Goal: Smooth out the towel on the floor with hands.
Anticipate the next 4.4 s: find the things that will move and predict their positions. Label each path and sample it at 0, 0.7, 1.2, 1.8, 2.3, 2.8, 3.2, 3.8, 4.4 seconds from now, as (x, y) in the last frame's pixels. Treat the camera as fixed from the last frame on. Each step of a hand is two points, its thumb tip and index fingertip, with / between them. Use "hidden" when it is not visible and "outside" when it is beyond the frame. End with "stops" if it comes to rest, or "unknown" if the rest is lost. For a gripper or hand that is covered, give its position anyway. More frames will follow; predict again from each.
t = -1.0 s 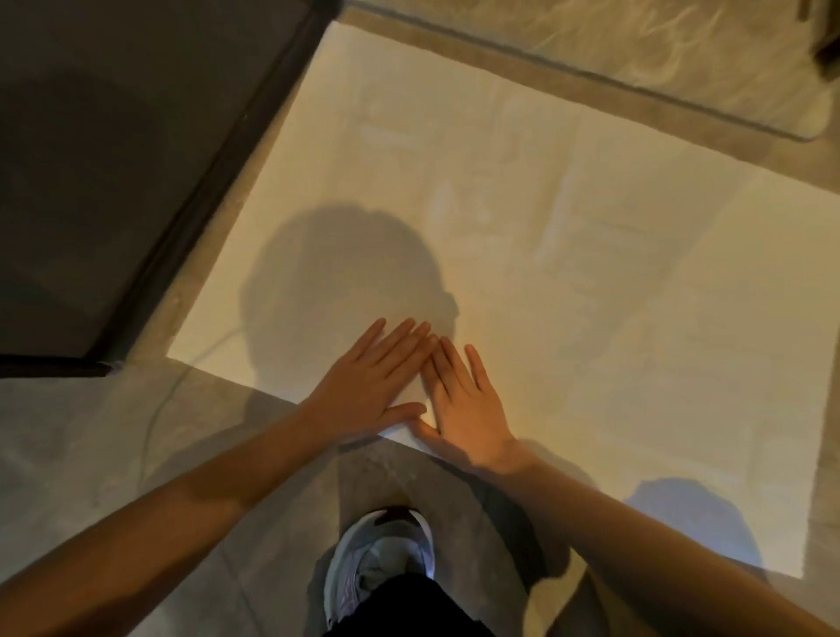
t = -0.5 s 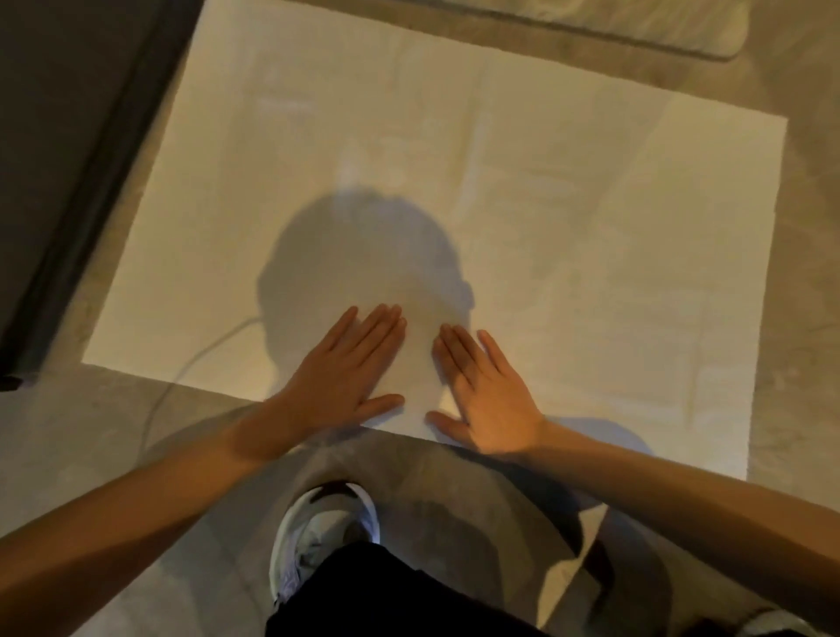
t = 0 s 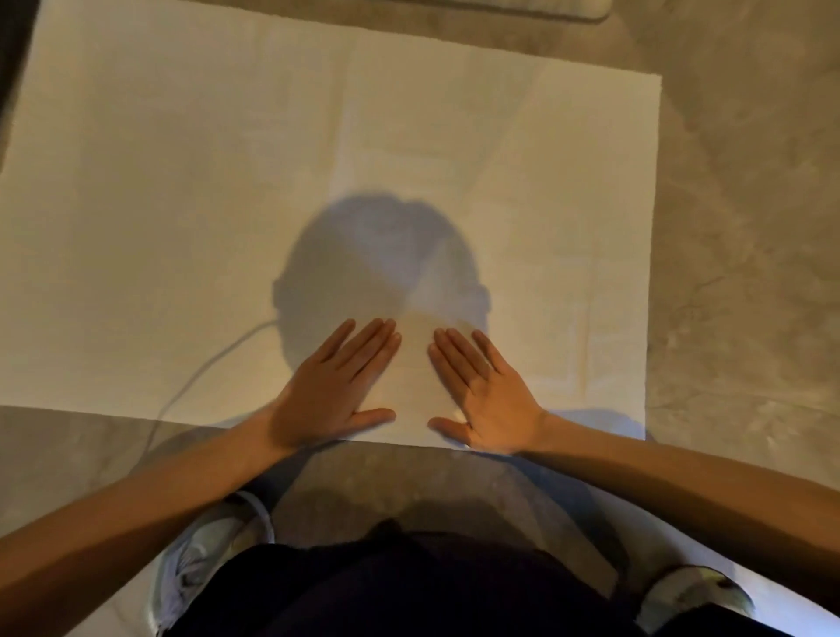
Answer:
left hand: (396, 407)/(391, 335) (504, 381)/(500, 306) (543, 292)/(519, 221) (546, 249)/(529, 180) (558, 173)/(550, 114) (565, 126)/(556, 67) (563, 127)/(556, 76) (495, 132)/(473, 72) (481, 149)/(455, 91)
right hand: (428, 413)/(434, 344) (525, 398)/(544, 337) (555, 314)/(576, 263) (591, 267)/(620, 223) (565, 190)/(591, 147) (592, 120)/(613, 74) (589, 117)/(614, 74) (559, 148)/(583, 108) (546, 158)/(566, 113)

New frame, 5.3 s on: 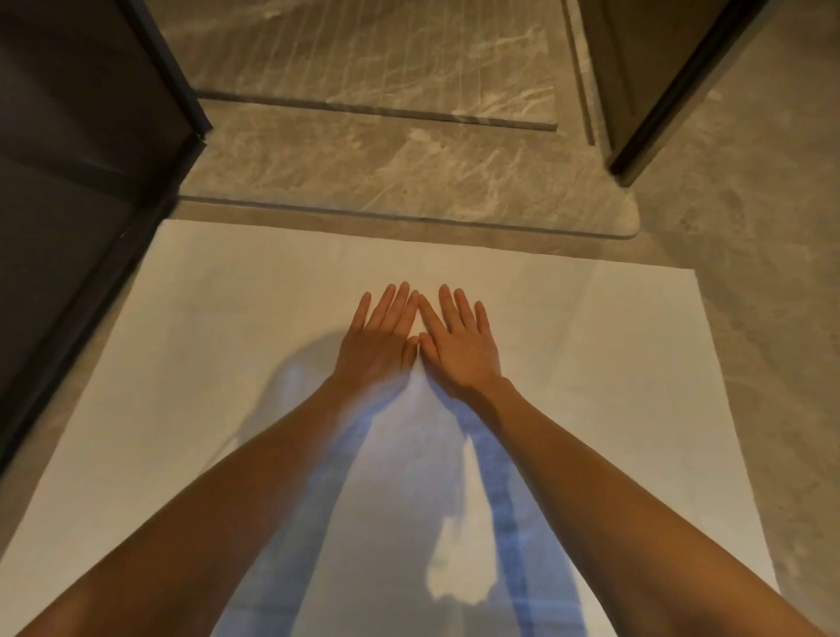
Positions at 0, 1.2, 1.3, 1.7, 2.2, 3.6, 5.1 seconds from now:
left hand: (413, 334)/(411, 296) (324, 306)/(302, 265) (370, 278)/(352, 237) (378, 274)/(363, 236) (333, 269)/(315, 231) (369, 329)/(348, 282) (397, 468)/(373, 418)
right hand: (423, 332)/(422, 292) (475, 327)/(487, 294) (445, 295)/(454, 264) (445, 280)/(447, 249) (486, 286)/(489, 257) (488, 350)/(502, 304) (421, 449)/(438, 409)

